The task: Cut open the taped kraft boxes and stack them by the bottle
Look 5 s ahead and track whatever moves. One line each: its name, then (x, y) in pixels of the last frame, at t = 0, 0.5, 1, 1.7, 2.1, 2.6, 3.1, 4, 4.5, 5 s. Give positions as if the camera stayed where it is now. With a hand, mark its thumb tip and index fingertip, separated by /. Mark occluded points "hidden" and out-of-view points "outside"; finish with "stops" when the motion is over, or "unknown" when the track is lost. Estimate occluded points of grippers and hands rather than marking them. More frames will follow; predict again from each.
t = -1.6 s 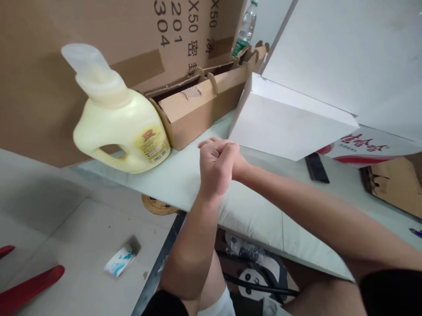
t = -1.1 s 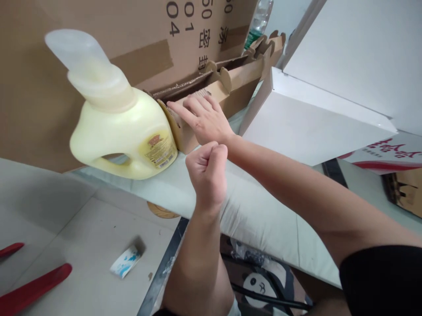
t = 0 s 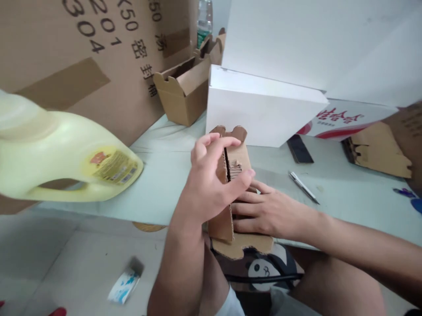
small taped kraft box: (235, 197) (254, 188) (251, 193) (251, 189) (248, 189) (248, 189) (248, 189) (257, 189) (259, 189) (264, 192)
left hand: (239, 170)/(237, 152) (237, 175)/(246, 158) (228, 174)/(237, 154) (228, 172)/(234, 153) (225, 173)/(230, 153) (225, 172)/(231, 153) (226, 172)/(231, 153) (233, 174)/(237, 161) (236, 174)/(238, 165) (238, 177)/(238, 171)
right hand: (238, 223)/(231, 226) (304, 215)/(290, 220) (241, 194)/(229, 195) (237, 203)/(225, 202) (240, 201)/(235, 200) (236, 199)/(235, 197) (235, 195)/(232, 195) (244, 197)/(238, 198) (243, 200)/(247, 202) (245, 190)/(246, 187)

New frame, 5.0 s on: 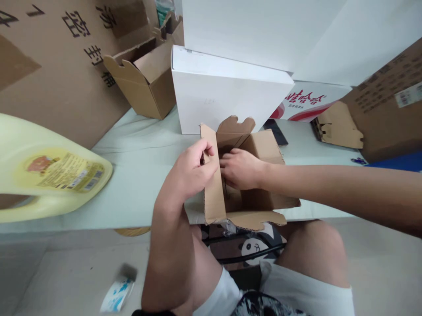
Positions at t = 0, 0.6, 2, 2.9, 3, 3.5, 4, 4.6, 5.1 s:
small taped kraft box: (243, 178) (240, 178) (241, 183) (230, 185) (229, 184) (228, 183) (229, 182) (229, 180) (231, 179)
left hand: (212, 166)/(211, 160) (207, 166)/(206, 158) (211, 166)/(203, 156) (217, 156)/(209, 155) (214, 155)/(208, 156) (211, 155)/(208, 155) (213, 156)/(207, 156) (203, 159)/(201, 158) (202, 159)/(201, 158)
right hand: (226, 179)/(226, 176) (242, 137)/(226, 123) (248, 147)/(238, 141) (236, 139)/(232, 136) (236, 135)/(232, 130) (240, 135)/(226, 126) (225, 149)/(219, 153) (221, 181)/(209, 163) (223, 187)/(210, 165)

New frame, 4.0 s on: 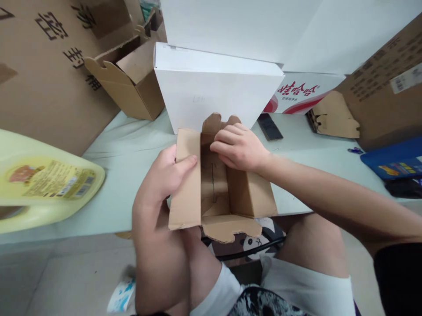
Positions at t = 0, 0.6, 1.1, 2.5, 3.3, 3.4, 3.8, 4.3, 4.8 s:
small taped kraft box: (220, 181) (223, 179) (224, 177) (225, 179) (194, 167) (202, 167) (257, 179) (311, 194) (321, 197)
left hand: (201, 156)/(197, 156) (191, 160)/(191, 159) (191, 160)/(191, 159) (197, 158)/(192, 161) (148, 151)/(160, 143) (150, 150)/(162, 140) (226, 152)/(223, 146) (256, 149)/(250, 138) (268, 146)/(269, 165)
right hand: (215, 148)/(211, 152) (215, 180)/(203, 162) (218, 186)/(204, 164) (210, 181)/(214, 183) unknown

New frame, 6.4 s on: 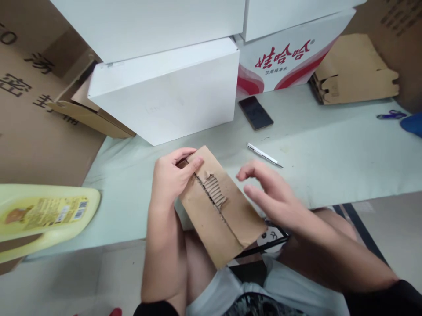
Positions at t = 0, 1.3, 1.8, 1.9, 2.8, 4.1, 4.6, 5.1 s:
small taped kraft box: (220, 205) (246, 192) (222, 195) (221, 195) (240, 195) stops
white utility knife: (265, 155) (265, 155) (265, 155) (265, 155) (313, 175) (280, 190) (268, 187) (265, 187)
left hand: (202, 158)/(197, 154) (206, 152)/(210, 147) (197, 162)/(195, 153) (197, 162)/(192, 155) (209, 165)/(206, 160) (212, 165)/(208, 160) (217, 169)/(209, 160) (212, 169)/(210, 161)
right hand: (241, 184)/(240, 182) (248, 186)/(228, 169) (261, 149)/(251, 143) (262, 150)/(261, 141) (326, 164)/(313, 180) (238, 182)/(242, 185) (241, 178)/(232, 171) (240, 178)/(229, 173)

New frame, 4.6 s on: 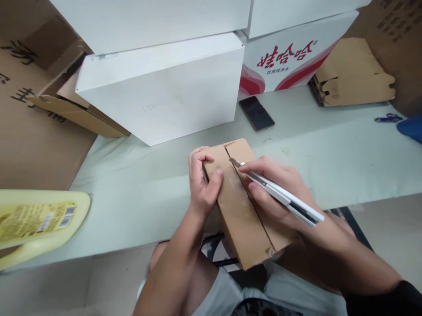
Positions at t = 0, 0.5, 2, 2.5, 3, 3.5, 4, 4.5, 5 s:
white utility knife: (280, 193) (276, 193) (303, 210) (291, 202) (288, 204) (288, 205) (289, 206) stops
left hand: (221, 172)/(212, 162) (215, 172)/(213, 163) (217, 171)/(216, 154) (212, 167)/(217, 155) stops
right hand: (248, 182)/(239, 175) (247, 182)/(236, 177) (258, 194)/(249, 201) (254, 186)/(243, 183) (248, 187)/(242, 188) (250, 190)/(242, 192) (251, 191)/(241, 193) (253, 194)/(244, 196) (252, 195)/(243, 195)

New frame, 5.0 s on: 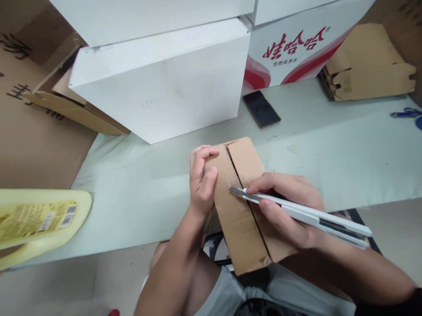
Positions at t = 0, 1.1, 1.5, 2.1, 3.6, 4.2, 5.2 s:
small taped kraft box: (249, 205) (245, 205) (244, 204) (245, 203) (230, 197) stops
white utility knife: (303, 215) (306, 218) (304, 213) (267, 165) (259, 161) stops
left hand: (213, 168)/(217, 155) (212, 168)/(216, 155) (212, 167)/(215, 155) (209, 167)/(214, 155) (188, 153)/(187, 152) (183, 154)/(180, 152) (183, 153)/(182, 153)
right hand: (258, 200)/(248, 200) (259, 198)/(253, 195) (262, 192)/(259, 195) (266, 163)/(258, 155) (261, 255)/(231, 199) (254, 255)/(238, 204) (259, 261)/(233, 187)

